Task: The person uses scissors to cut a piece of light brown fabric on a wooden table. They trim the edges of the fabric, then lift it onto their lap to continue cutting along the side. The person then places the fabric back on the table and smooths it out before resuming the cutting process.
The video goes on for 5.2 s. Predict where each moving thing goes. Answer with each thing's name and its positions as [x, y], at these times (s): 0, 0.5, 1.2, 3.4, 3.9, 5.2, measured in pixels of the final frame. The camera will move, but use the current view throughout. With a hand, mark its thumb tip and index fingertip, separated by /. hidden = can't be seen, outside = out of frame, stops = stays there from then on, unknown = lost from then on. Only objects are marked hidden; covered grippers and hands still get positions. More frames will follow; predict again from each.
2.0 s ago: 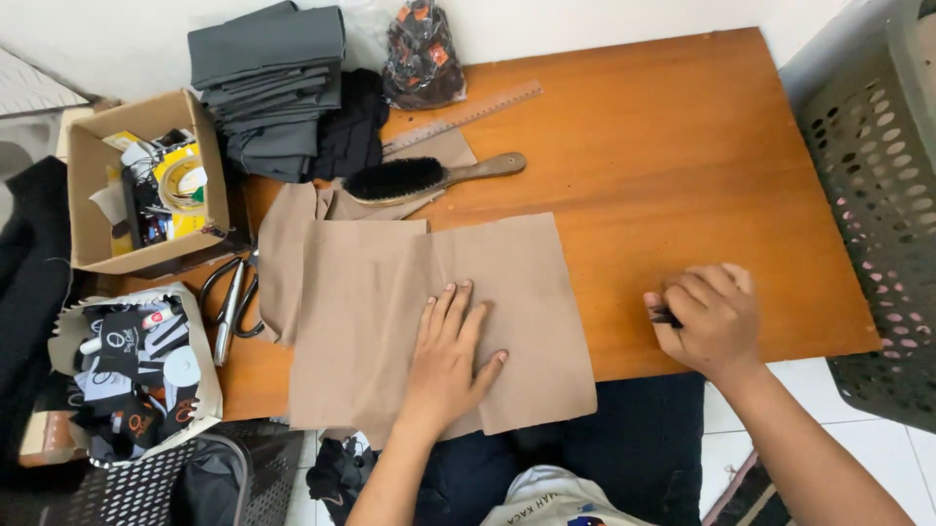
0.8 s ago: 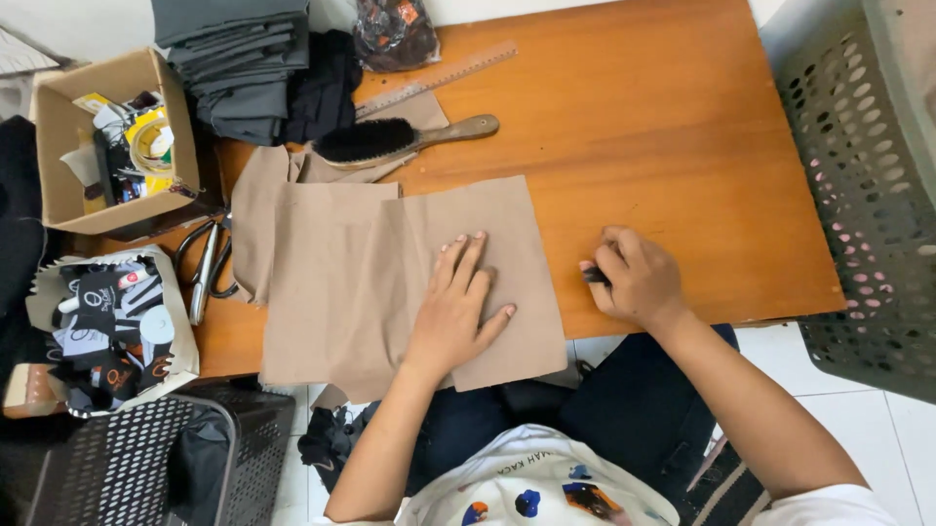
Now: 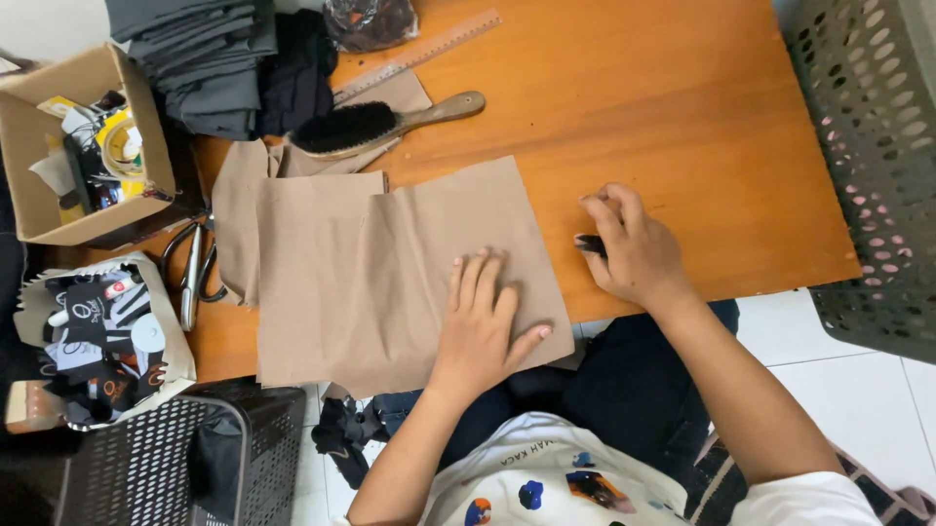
light brown fabric piece: [436, 275] [439, 270] [439, 274] [457, 287] stops
small black thread snips: [589, 244] [592, 243] [634, 353] hidden [621, 418] [578, 391]
left hand: [554, 328]/[514, 295] [540, 260]/[516, 215] [533, 348]/[530, 364] [528, 371]/[541, 337] [541, 371]/[534, 348] [571, 364]/[546, 351]
right hand: [581, 239]/[584, 198] [584, 232]/[571, 205] [615, 343]/[611, 360] outside/[716, 525] [637, 399]/[604, 413] [587, 376]/[557, 394]

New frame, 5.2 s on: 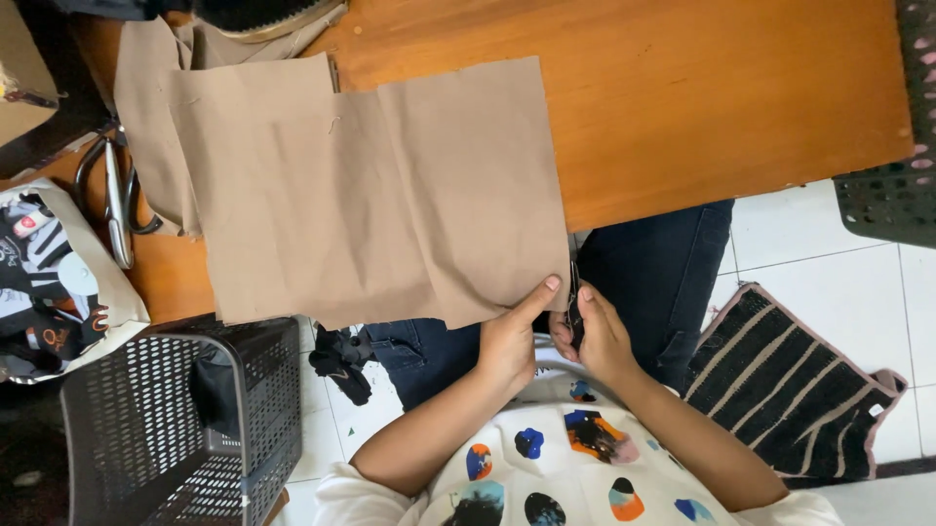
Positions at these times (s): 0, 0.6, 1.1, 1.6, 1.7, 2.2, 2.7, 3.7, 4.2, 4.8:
left hand: [568, 276]/[538, 264] [564, 279]/[552, 277] [565, 279]/[544, 268] [566, 270]/[549, 282] [562, 266]/[553, 298] [572, 276]/[561, 301] [562, 267]/[550, 285] [567, 281]/[562, 317] [568, 286]/[567, 319] [566, 285]/[560, 305]
right hand: [584, 288]/[551, 309] [583, 291]/[551, 312] [585, 289]/[555, 318] [581, 283]/[555, 327] [583, 284]/[557, 323] [583, 283]/[560, 316] [581, 284]/[561, 326] [585, 275]/[556, 312] [589, 273]/[565, 306] [590, 270]/[565, 304]

